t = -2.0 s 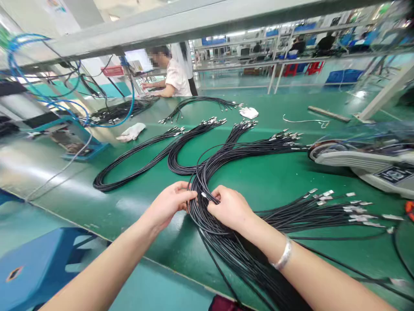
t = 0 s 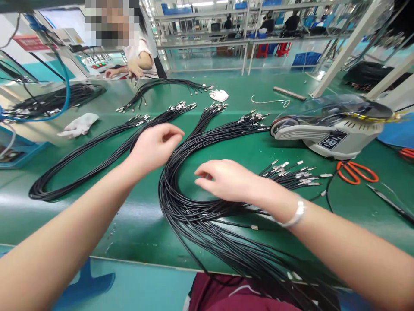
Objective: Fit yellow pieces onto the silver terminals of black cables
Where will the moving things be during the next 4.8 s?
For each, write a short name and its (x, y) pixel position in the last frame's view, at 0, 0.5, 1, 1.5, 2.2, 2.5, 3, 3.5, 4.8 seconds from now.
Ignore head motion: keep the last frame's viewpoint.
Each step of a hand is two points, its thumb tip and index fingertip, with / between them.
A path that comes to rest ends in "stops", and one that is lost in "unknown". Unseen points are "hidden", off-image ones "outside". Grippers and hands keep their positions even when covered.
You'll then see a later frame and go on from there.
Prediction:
large bundle of black cables: (171, 188) (184, 207) (179, 190) (192, 207) (198, 213) (204, 199) (217, 185) stops
black cable with silver terminal: hidden hidden hidden hidden hidden hidden (304, 232) (331, 209) (382, 225)
left hand: (184, 146)/(185, 144) (204, 208)/(205, 205) (205, 212)/(208, 202) (237, 255)/(253, 243) (250, 253)/(257, 233) (259, 219)/(251, 217) (298, 228)/(294, 232) (339, 215)/(338, 212) (409, 235)/(375, 232)
right hand: (200, 184)/(200, 185) (220, 217)/(216, 215) (280, 203)/(277, 207) outside outside/(409, 301) (379, 230)/(357, 216) (362, 232)/(353, 232) (345, 208)/(338, 210) (387, 221)/(378, 227)

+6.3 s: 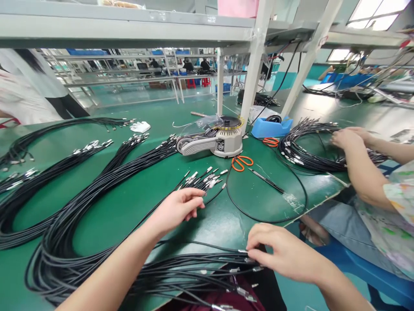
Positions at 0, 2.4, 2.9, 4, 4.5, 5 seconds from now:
small yellow tape piece: hidden hidden (225, 132) (215, 200) stops
right hand: (253, 249)/(255, 260) (227, 124)/(226, 133) (227, 127)/(225, 129) (215, 202)/(216, 210) stops

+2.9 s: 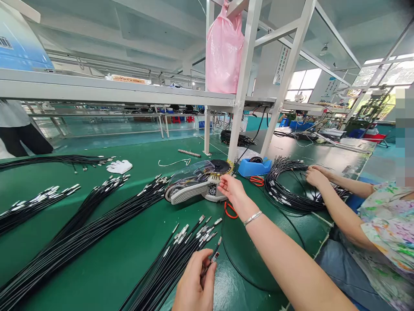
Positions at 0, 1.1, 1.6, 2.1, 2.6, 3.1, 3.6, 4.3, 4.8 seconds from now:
black cable with silver terminal: (209, 263) (218, 278) (218, 279) (217, 277) (215, 271) (216, 271) stops
small yellow tape piece: (220, 177) (223, 274) (223, 273) (223, 271) (219, 267) stops
left hand: (214, 264)/(216, 258) (216, 285)/(224, 284) (215, 287)/(226, 281) (216, 285)/(225, 276) (214, 276)/(217, 273) (214, 277)/(219, 277) (215, 278)/(218, 271) (217, 278)/(220, 280) (220, 274)/(220, 284)
right hand: (222, 173)/(220, 174) (224, 278)/(226, 291) (223, 279)/(226, 290) (223, 278)/(225, 289) (221, 275)/(222, 282) (223, 276)/(223, 285) (223, 274)/(220, 280) (225, 274)/(222, 281) (225, 272)/(222, 282)

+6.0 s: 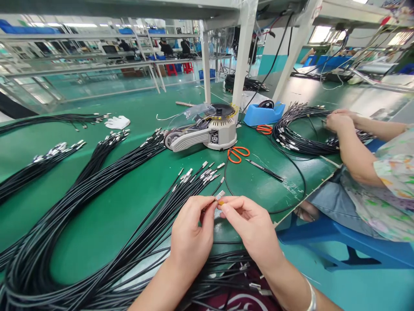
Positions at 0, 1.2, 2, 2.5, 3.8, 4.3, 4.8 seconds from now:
black cable with silver terminal: (215, 200) (216, 200) (214, 200) (214, 200) (231, 214) (227, 215) (231, 217)
small yellow tape piece: (221, 203) (219, 198) (216, 197) (215, 198) (233, 212) (233, 211) (236, 214)
left hand: (214, 209)/(217, 204) (210, 210)/(221, 200) (213, 204)/(216, 210) (214, 202)/(217, 213) (231, 216)/(234, 223) (229, 220)/(231, 227) (233, 219)/(234, 227)
right hand: (224, 208)/(224, 214) (220, 204)/(221, 210) (220, 202)/(221, 210) (219, 201)/(217, 210) (235, 212)/(236, 215) (238, 208)/(239, 212) (240, 211)/(241, 215)

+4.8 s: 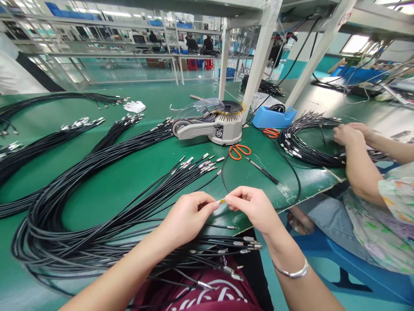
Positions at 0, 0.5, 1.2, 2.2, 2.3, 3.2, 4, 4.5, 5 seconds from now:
black cable with silver terminal: (217, 203) (218, 202) (221, 204) (214, 173) (213, 169) hidden hidden hidden hidden
small yellow tape piece: hidden hidden hidden hidden hidden (230, 113) (226, 180) (226, 177) (223, 177)
left hand: (218, 204)/(219, 213) (221, 203)/(221, 212) (223, 206)/(224, 215) (214, 175)/(216, 177) (214, 173)/(216, 172) (218, 182)/(224, 179) (217, 186)/(222, 184) (216, 186)/(227, 183) (216, 184)/(225, 176)
right hand: (226, 199)/(227, 203) (225, 199)/(227, 204) (229, 203)/(228, 206) (254, 215)/(255, 225) (256, 191)/(254, 197) (232, 115)/(232, 118) (226, 179)/(226, 186) (225, 178)/(226, 185) (223, 178)/(222, 185)

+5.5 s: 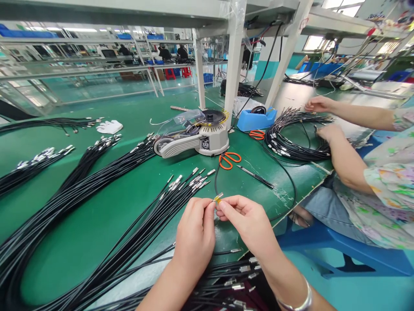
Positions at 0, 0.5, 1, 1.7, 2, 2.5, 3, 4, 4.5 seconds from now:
black cable with silver terminal: (214, 201) (215, 202) (218, 218) (228, 209) (230, 212) (205, 231) (230, 225) (237, 219) (239, 221)
small yellow tape piece: (218, 200) (217, 200) (221, 214) (230, 207) (232, 210) (234, 214) (238, 219) (244, 219) (246, 221)
left hand: (212, 207)/(217, 210) (215, 204)/(218, 213) (218, 219)/(211, 239) (230, 214)/(234, 214) (232, 213)/(235, 224) (176, 253)/(181, 250) (223, 231)/(228, 236) (239, 223)/(241, 230) (241, 223)/(243, 231)
right hand: (219, 203)/(218, 207) (219, 202)/(217, 205) (222, 217)/(219, 212) (233, 207)/(232, 210) (235, 213)/(233, 214) (239, 213)/(238, 211) (244, 215)/(245, 220) (247, 216)/(249, 223) (250, 221)/(249, 225)

